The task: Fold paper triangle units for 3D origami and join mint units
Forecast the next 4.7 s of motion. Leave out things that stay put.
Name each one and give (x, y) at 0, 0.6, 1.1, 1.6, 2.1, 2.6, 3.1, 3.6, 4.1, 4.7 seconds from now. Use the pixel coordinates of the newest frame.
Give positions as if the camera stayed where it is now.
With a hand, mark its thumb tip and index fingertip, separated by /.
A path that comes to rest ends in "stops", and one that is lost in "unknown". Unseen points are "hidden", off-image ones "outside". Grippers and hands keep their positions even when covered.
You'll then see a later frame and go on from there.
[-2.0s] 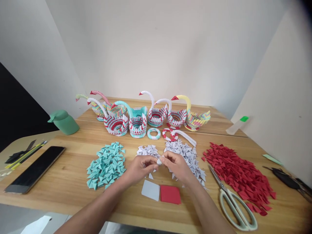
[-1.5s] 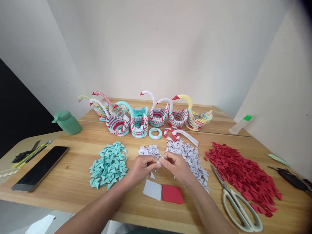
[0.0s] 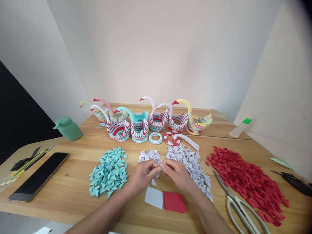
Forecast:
left hand: (161, 167)/(158, 175) (159, 164)/(156, 172) (161, 165)/(157, 172) (162, 168)/(157, 174) (162, 174)/(158, 179) (160, 166)/(157, 172) (159, 166)/(156, 173) (159, 164)/(157, 168) (158, 163)/(155, 161) (158, 165)/(157, 165)
right hand: (160, 163)/(165, 174) (161, 164)/(164, 170) (163, 162)/(165, 169) (160, 166)/(164, 171) (160, 166)/(164, 173) (163, 162)/(163, 168) (160, 164)/(161, 168) (163, 161)/(162, 168) (162, 162)/(159, 159) (161, 163)/(159, 161)

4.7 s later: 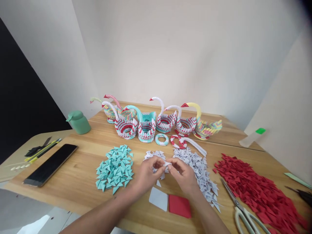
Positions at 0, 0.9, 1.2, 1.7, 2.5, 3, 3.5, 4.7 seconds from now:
left hand: (165, 166)/(164, 166) (163, 165)/(165, 169) (163, 166)/(166, 169) (165, 171)/(170, 164) (161, 167)/(165, 157) (166, 167)/(164, 156) stops
right hand: (169, 165)/(165, 163) (168, 166)/(164, 162) (168, 167)/(164, 164) (170, 166)/(167, 165) (165, 166)/(164, 166) (168, 167)/(164, 167) (168, 167)/(167, 170) (166, 164)/(166, 164)

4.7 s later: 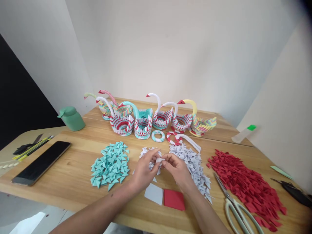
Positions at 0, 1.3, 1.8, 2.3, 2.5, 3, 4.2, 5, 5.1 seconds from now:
left hand: (158, 162)/(160, 150) (156, 161)/(161, 151) (159, 160)/(158, 147) (159, 158)/(160, 164) (162, 161)/(165, 163) (160, 160)/(162, 166) (161, 161)/(158, 163) stops
right hand: (162, 160)/(161, 160) (163, 159)/(161, 158) (165, 159)/(164, 154) (163, 164)/(157, 155) (164, 161)/(160, 154) (162, 162)/(159, 155) (162, 160)/(160, 161) stops

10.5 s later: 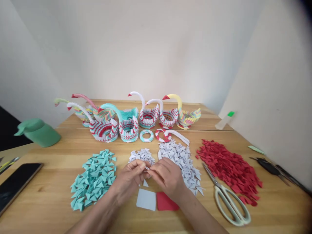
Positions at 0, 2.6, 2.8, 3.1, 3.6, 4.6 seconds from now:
scissors with cream handles: (221, 189) hidden (170, 205) (170, 202) (170, 196) (169, 198)
left hand: (145, 165)/(144, 168) (146, 164)/(149, 165) (145, 164)/(149, 165) (145, 165)/(150, 166) (149, 166)/(152, 168) (144, 162)/(147, 166)

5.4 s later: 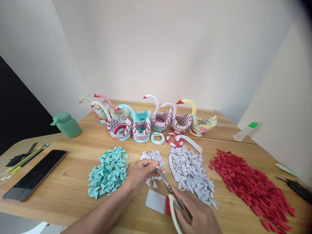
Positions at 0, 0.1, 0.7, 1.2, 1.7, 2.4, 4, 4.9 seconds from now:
small white folded paper piece: (158, 167) (157, 166) (156, 164) (159, 165) (162, 168) (164, 167) (166, 172) hidden
scissors with cream handles: (175, 196) (174, 194) (239, 202) (234, 201) stops
left hand: (159, 163)/(160, 166) (158, 162)/(159, 165) (155, 159)/(157, 162) (158, 165)/(160, 167) (161, 167)/(160, 174) (161, 167)/(162, 173) (165, 172)/(167, 178) (144, 153)/(149, 150)
right hand: (179, 202)/(171, 187) (178, 200)/(170, 186) (237, 211)/(237, 197) (201, 197)/(196, 185) (166, 170)/(163, 174) (163, 166)/(163, 169) (168, 171)/(165, 175) unknown

